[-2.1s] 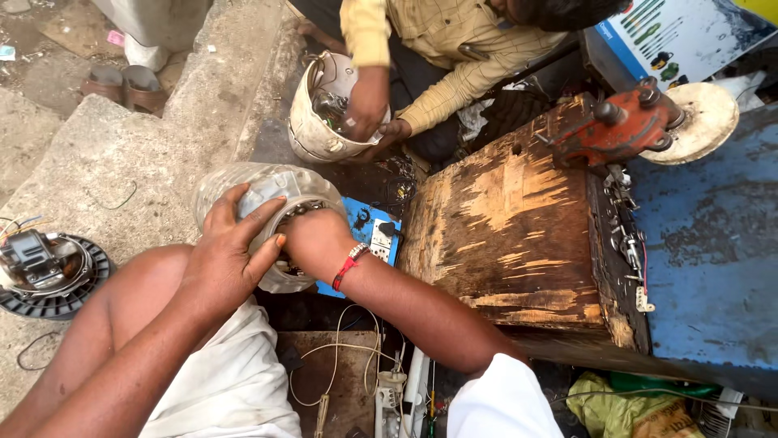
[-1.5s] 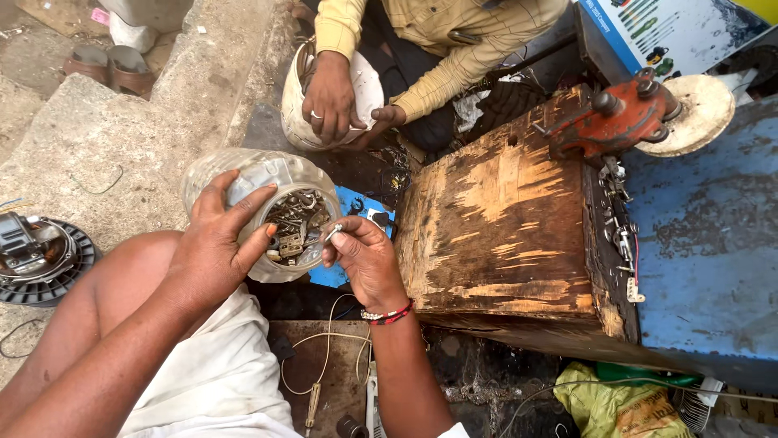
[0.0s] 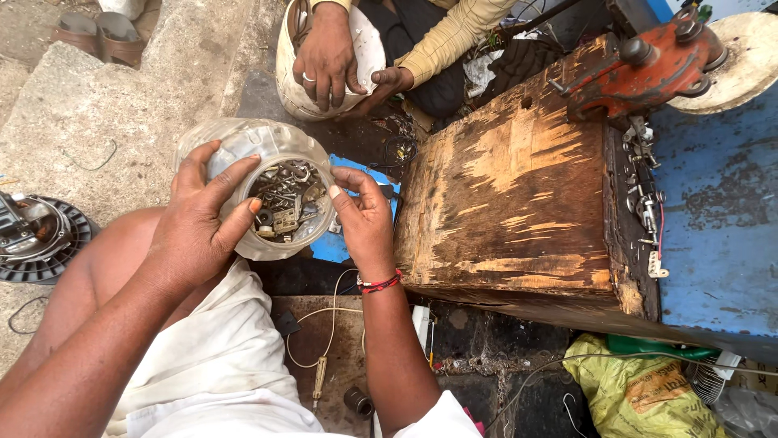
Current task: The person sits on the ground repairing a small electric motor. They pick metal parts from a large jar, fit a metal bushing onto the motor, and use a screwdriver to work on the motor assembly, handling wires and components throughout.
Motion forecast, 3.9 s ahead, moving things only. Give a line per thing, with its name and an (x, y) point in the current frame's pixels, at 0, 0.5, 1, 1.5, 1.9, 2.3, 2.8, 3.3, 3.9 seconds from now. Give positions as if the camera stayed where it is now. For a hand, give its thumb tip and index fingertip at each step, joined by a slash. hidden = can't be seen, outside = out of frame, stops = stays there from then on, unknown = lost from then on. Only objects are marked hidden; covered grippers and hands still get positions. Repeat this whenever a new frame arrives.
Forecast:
clear plastic jar of metal parts: (261, 189) (268, 180) (262, 161) (212, 149) (190, 131) (104, 126) (191, 153) (222, 183) (229, 179)
left hand: (257, 208)/(255, 161) (251, 193)/(249, 150) (235, 160)/(200, 90) (152, 147)/(135, 67) (120, 90)/(116, 30) (21, 85)/(14, 41) (120, 158)/(106, 68) (174, 198)/(177, 110) (194, 209)/(206, 128)
right hand: (333, 191)/(335, 172) (314, 194)/(323, 154) (303, 174)/(302, 127) (239, 155)/(241, 105) (181, 75)/(189, 33) (71, 60)/(86, 29) (214, 145)/(211, 102) (260, 211)/(271, 168) (277, 225)/(293, 184)

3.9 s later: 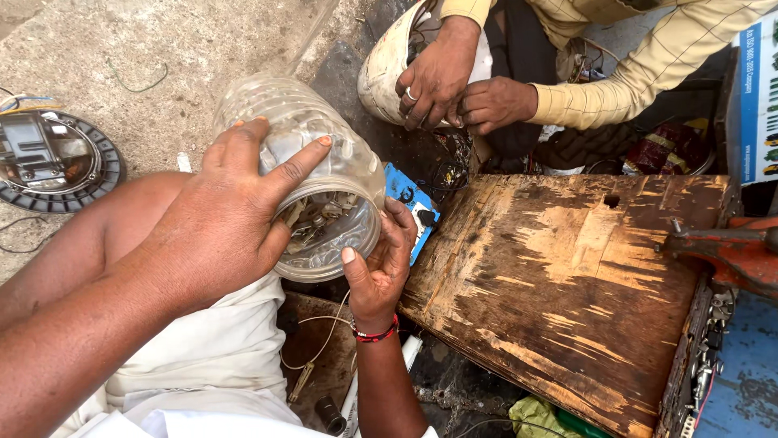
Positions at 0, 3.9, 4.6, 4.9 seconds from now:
clear plastic jar of metal parts: (306, 176) (360, 157) stops
yellow-handled screwdriver probe with wire: (301, 381) (301, 381) (378, 357) (438, 343)
right hand: (348, 254)/(378, 213) (318, 367)/(330, 355) (377, 334)/(389, 325) (473, 333)/(480, 321)

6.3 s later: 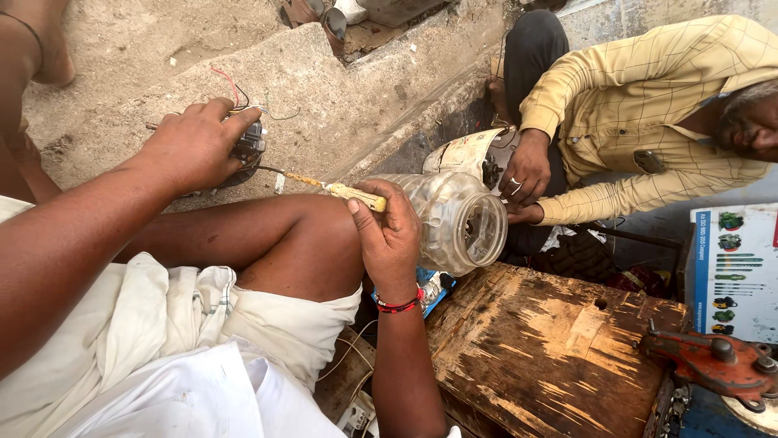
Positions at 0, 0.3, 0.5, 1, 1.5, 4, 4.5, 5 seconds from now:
yellow-handled screwdriver probe with wire: (333, 190) (322, 187) (316, 192) (296, 192) (292, 176) (358, 397) (339, 368) (340, 367)
right hand: (352, 200)/(360, 186) (344, 195)/(347, 186) (357, 193)/(341, 187) (365, 219)/(337, 230) (368, 205)/(348, 224) (391, 367)/(382, 365) (324, 356)/(344, 347) (318, 334)/(335, 322)

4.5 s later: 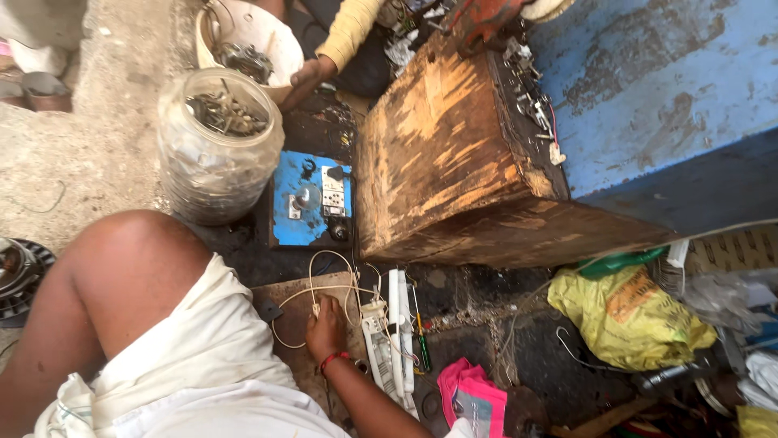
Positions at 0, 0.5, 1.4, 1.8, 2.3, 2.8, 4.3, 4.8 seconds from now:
small electric motor with black base: (15, 277) (15, 277) (15, 277) (15, 277) (15, 277) (15, 277) (12, 257) outside
right hand: (310, 316)/(318, 294) (283, 308)/(285, 287) (198, 299)/(182, 273) outside outside outside (318, 225)/(312, 217) (119, 222)/(102, 217)

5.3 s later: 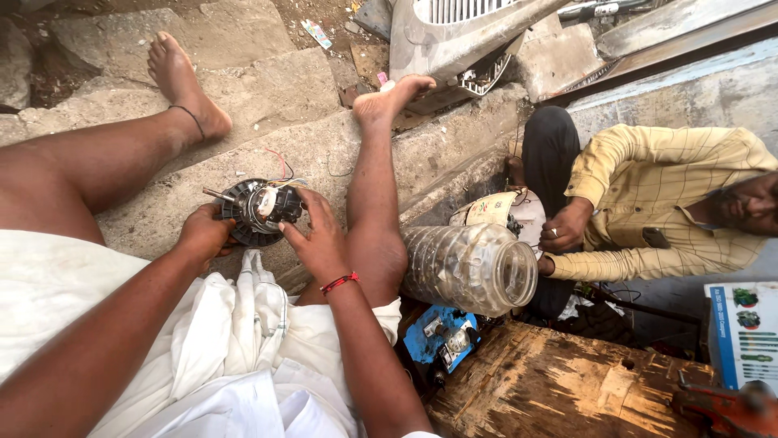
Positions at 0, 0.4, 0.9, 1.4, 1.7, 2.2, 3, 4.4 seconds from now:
small electric motor with black base: (263, 211) (261, 208) (268, 206) (266, 205) (272, 208) (254, 212) (233, 215) hidden
left hand: (242, 211)/(236, 197) (244, 228)/(226, 191) (268, 242)/(256, 177) (265, 239)/(248, 173) (273, 242)/(259, 170) (260, 243)/(249, 178) (249, 248)/(237, 190) unknown
right hand: (280, 221)/(297, 183) (278, 215)/(289, 176) (273, 222)/(303, 170) (260, 227)/(285, 184) (270, 227)/(288, 189) (277, 224)/(274, 195) (259, 208)/(253, 197) outside

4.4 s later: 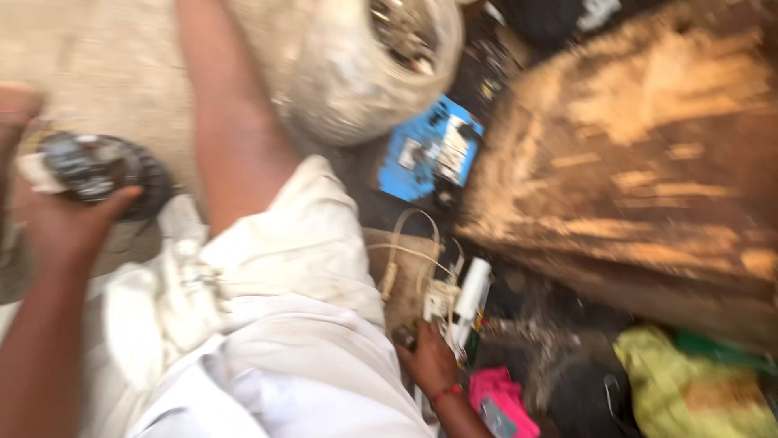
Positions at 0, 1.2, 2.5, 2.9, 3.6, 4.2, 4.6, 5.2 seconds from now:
metal cylindrical bushing: (405, 337) (180, 118) (159, 106) (148, 147) (154, 102) (136, 131) (141, 116) (149, 102)
right hand: (399, 348)/(415, 321) (167, 148)/(177, 128) (158, 135)/(167, 112) (153, 145)/(168, 118) (149, 130)/(148, 92) (150, 152)/(150, 120) (153, 142)/(154, 108) (160, 135)/(149, 106)

